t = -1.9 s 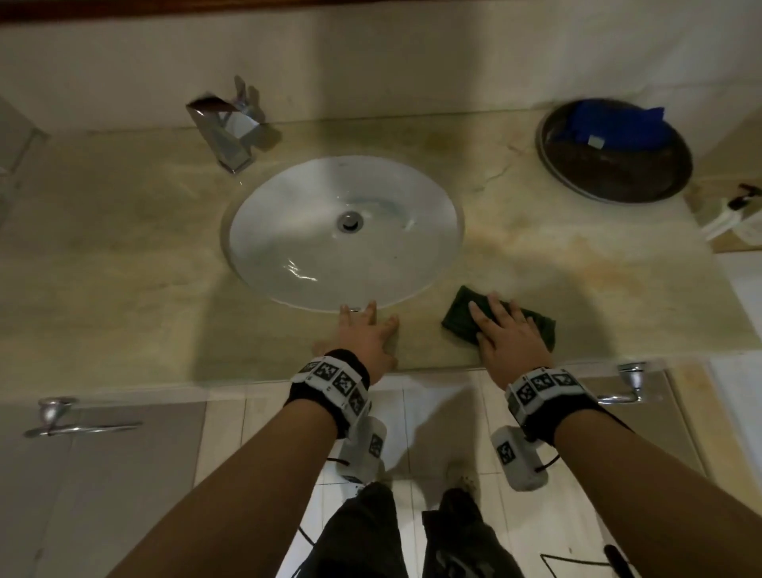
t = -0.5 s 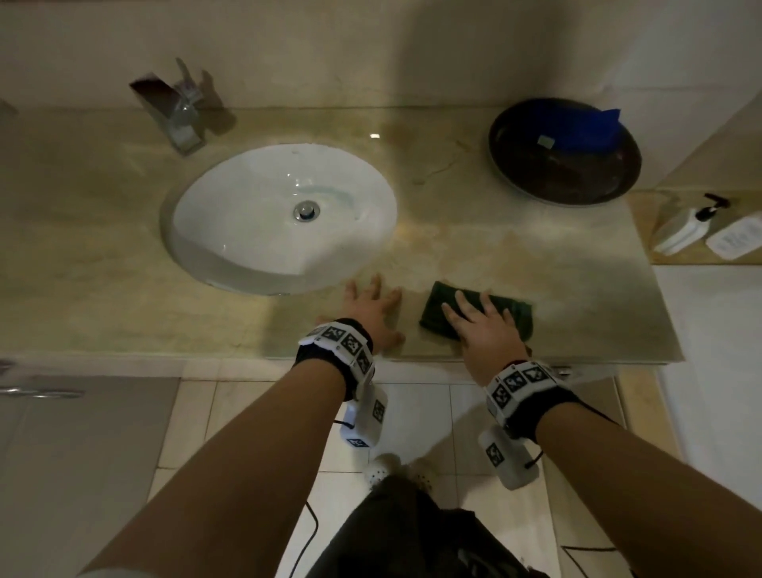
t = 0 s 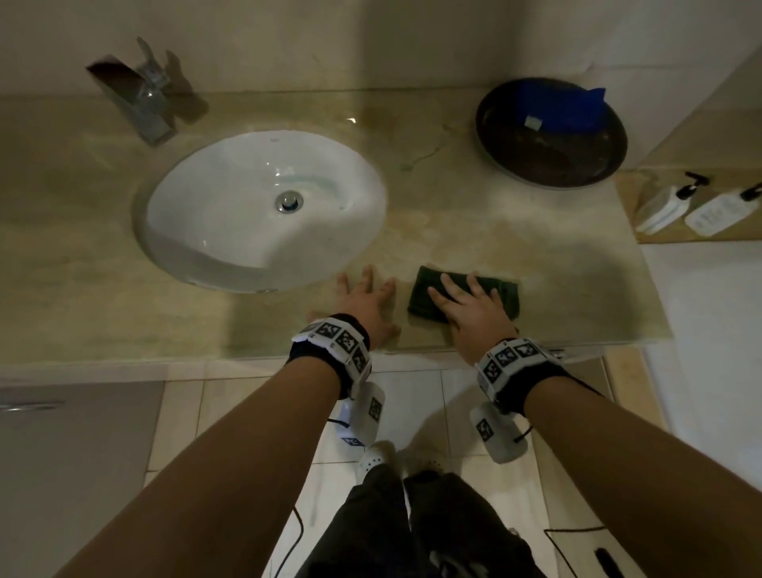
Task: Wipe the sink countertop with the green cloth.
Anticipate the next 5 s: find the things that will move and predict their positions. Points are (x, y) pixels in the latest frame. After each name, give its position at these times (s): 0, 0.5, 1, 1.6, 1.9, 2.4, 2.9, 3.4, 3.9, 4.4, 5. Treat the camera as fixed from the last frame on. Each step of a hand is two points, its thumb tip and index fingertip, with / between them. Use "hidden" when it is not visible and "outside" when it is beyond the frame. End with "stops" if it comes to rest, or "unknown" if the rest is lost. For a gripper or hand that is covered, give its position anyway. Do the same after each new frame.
folded dark green cloth: (463, 298) (495, 305) (579, 312) (571, 291) (608, 311) (603, 278) (631, 313) (580, 294) (549, 293) (542, 286) (522, 260)
left hand: (397, 330)/(392, 278) (414, 324)/(401, 271) (468, 329)/(448, 271) (465, 328)/(442, 271) (479, 330)/(443, 272) (477, 334)/(443, 272) (479, 334)/(444, 271) (479, 334)/(444, 270) (478, 336)/(445, 271) (480, 338)/(447, 271) (484, 335)/(451, 273)
right hand: (451, 317)/(429, 282) (482, 323)/(458, 292) (563, 330)/(540, 298) (559, 308)/(532, 283) (596, 328)/(570, 300) (592, 293)/(565, 267) (619, 330)/(595, 300) (564, 309)/(537, 282) (538, 312)/(510, 289) (534, 302)/(503, 283) (516, 277)/(486, 259)

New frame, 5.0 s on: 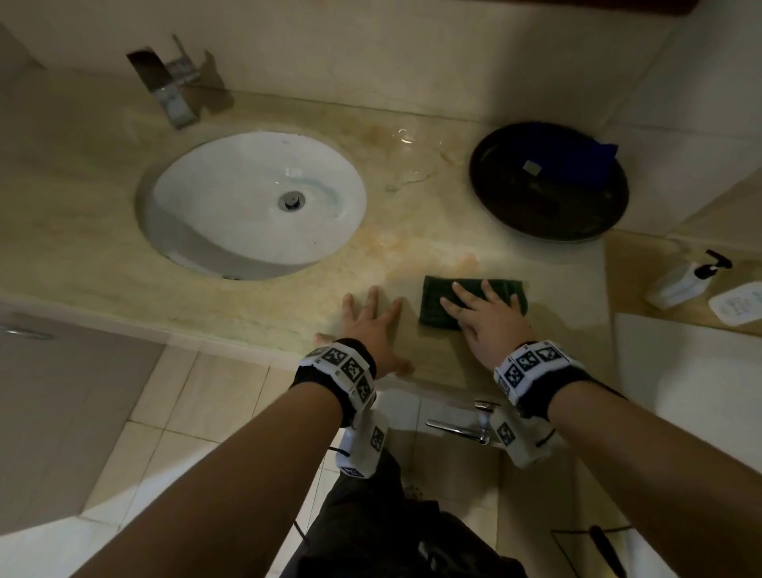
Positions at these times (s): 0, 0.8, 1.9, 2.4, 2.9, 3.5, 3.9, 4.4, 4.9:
folded dark green cloth: (473, 303) (527, 296) (568, 305) (475, 332) (466, 326) (433, 306) (430, 309) (394, 262) (397, 287)
left hand: (413, 369)/(400, 300) (410, 367)/(407, 301) (420, 358)/(409, 299) (420, 360)/(410, 300) (390, 343)/(370, 285) (385, 341)/(369, 285) (371, 345)/(348, 279) (370, 334)/(337, 274) (348, 325)/(316, 270)
right hand: (461, 318)/(438, 294) (510, 310)/(494, 283) (551, 319)/(535, 292) (461, 351)/(438, 320) (453, 343)/(430, 320) (424, 324)/(399, 301) (423, 326)/(397, 304) (382, 278)/(362, 263) (392, 301)/(366, 285)

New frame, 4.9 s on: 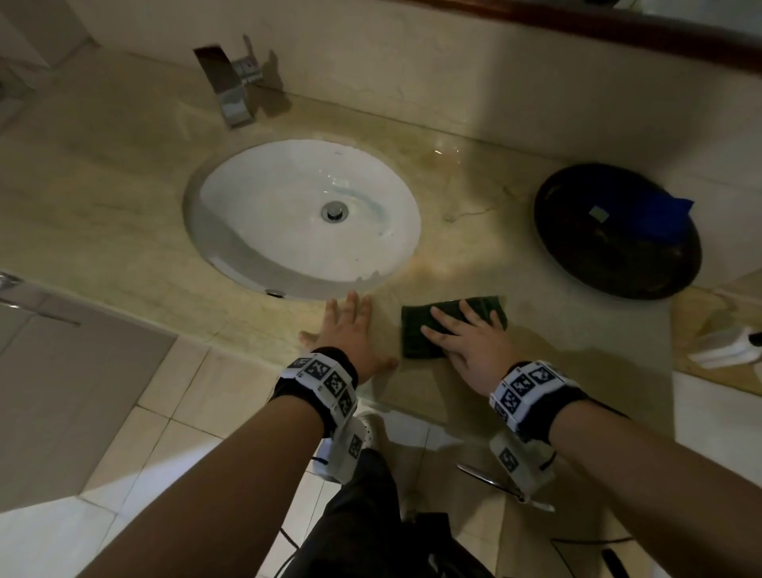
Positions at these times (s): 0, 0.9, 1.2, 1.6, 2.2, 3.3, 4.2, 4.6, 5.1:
folded dark green cloth: (452, 328) (436, 298) (465, 335) (482, 290) (507, 351) (591, 351) (606, 346) (625, 323) (544, 331)
left hand: (397, 361)/(366, 298) (397, 359)/(367, 296) (426, 358)/(399, 294) (430, 368)/(406, 297) (445, 373)/(428, 300) (487, 373)/(480, 302) (492, 368)/(490, 300) stops
right hand: (446, 343)/(419, 321) (423, 314)/(402, 295) (462, 355)/(433, 324) (468, 307)/(450, 281) (494, 368)/(474, 337) (571, 364)/(558, 332) (589, 361)/(574, 326) (608, 334)/(593, 303) (535, 351)/(508, 318)

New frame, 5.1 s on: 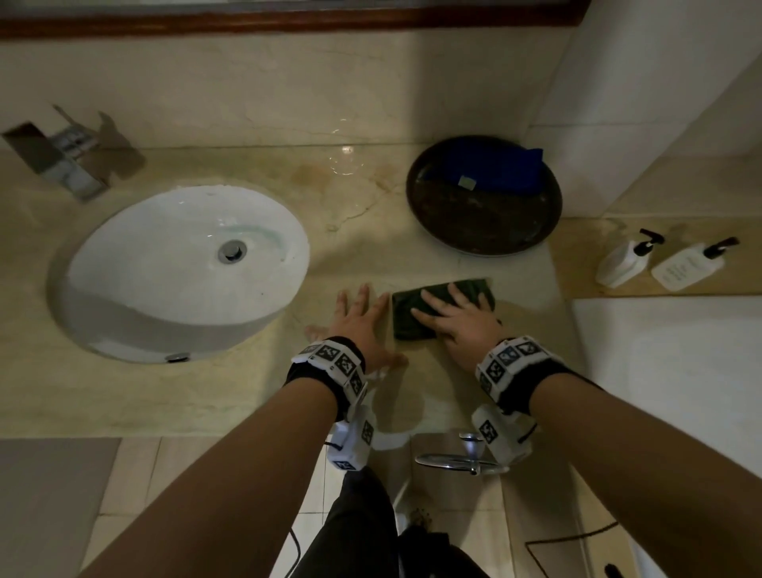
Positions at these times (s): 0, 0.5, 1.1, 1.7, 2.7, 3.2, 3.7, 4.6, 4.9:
folded dark green cloth: (443, 309) (428, 311) (377, 300) (340, 267) (352, 269) (363, 218) (356, 250) (357, 223) (357, 221)
left hand: (406, 360)/(387, 293) (381, 363)/(356, 296) (342, 356)/(308, 299) (342, 356)/(298, 289) (378, 305)/(374, 260) (387, 249)/(383, 213) (381, 278)/(376, 241) (381, 234)/(377, 216) (381, 221)/(377, 200)
right hand: (440, 330)/(409, 307) (424, 332)/(394, 309) (373, 320)/(344, 299) (334, 289)/(307, 267) (392, 290)/(402, 257) (394, 290)/(405, 255) (395, 273)/(397, 262) (429, 222)/(419, 201) (429, 222)/(420, 201)

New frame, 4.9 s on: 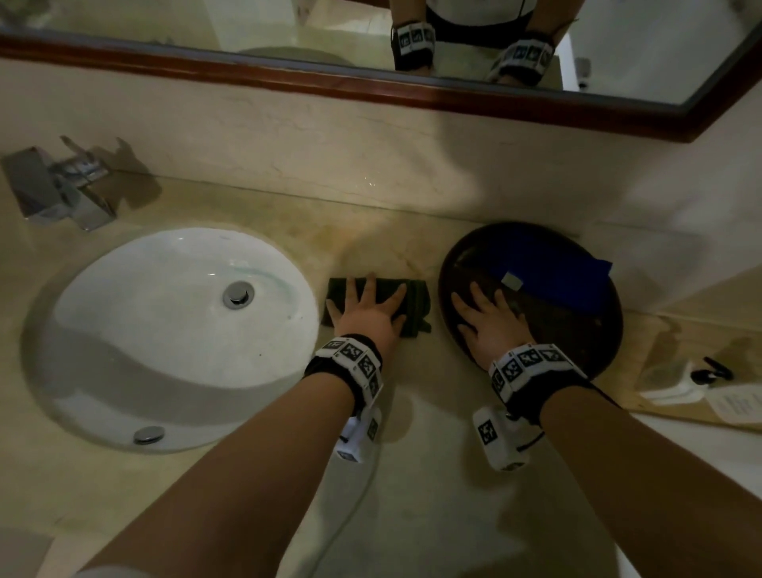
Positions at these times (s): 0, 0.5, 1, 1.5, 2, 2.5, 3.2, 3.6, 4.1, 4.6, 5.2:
folded dark green cloth: (376, 306) (379, 283) (388, 279) (395, 249) (398, 261) (394, 234) (369, 292) (348, 259) (323, 254) (334, 236) (315, 222)
left hand: (404, 313)/(403, 284) (405, 297)/(405, 266) (417, 291)/(421, 263) (417, 261)/(421, 233) (424, 275)/(430, 248) (417, 244)/(418, 218) (393, 308)/(397, 278) (372, 271)/(376, 243) (345, 265)/(347, 238) (356, 247)/(361, 221) (335, 234)/(339, 208)
right hand: (459, 323)/(452, 292) (457, 321)/(451, 290) (458, 321)/(451, 290) (458, 322)/(450, 290) (457, 322)/(451, 289) (457, 321)/(451, 291) (456, 319)/(452, 288) (397, 306)/(384, 276) (350, 308)/(390, 249) (343, 306)/(384, 247) (346, 308)/(383, 246)

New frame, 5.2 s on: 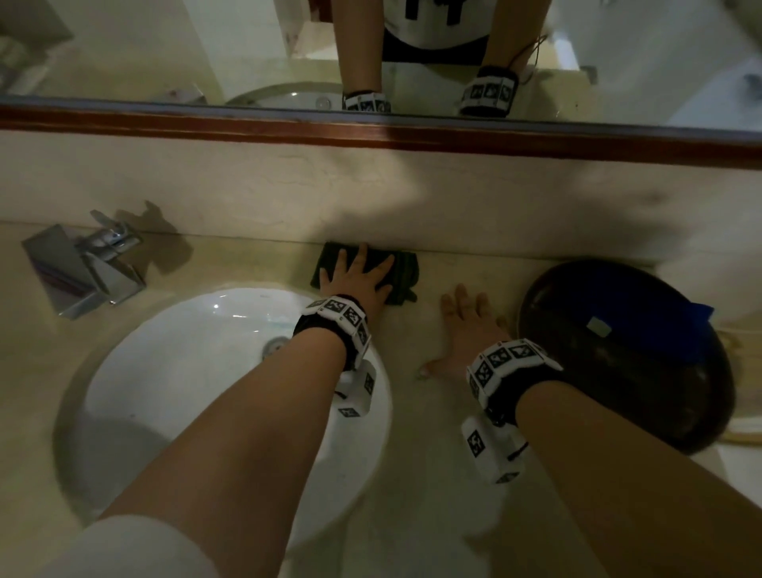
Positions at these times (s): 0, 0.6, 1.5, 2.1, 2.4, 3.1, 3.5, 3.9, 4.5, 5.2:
folded dark green cloth: (366, 273) (353, 283) (366, 281) (303, 272) (320, 282) (241, 262) (270, 272) (213, 266) (232, 265) (340, 282)
left hand: (390, 284)/(390, 255) (380, 291)/(377, 262) (390, 294)/(394, 266) (326, 281)/(328, 252) (343, 293)/(347, 264) (268, 269)/(268, 242) (293, 281)/(296, 252) (239, 268)/(239, 243) (260, 269)/(257, 242) (366, 311)/(364, 276)
right hand: (417, 371)/(445, 294) (416, 370)/(446, 294) (391, 350)/(435, 281) (372, 326)/(406, 271) (365, 326)/(397, 277) (367, 328)/(397, 277) (349, 319)/(373, 274) (352, 314)/(373, 275) (370, 317)/(383, 278) (418, 331)/(414, 297)

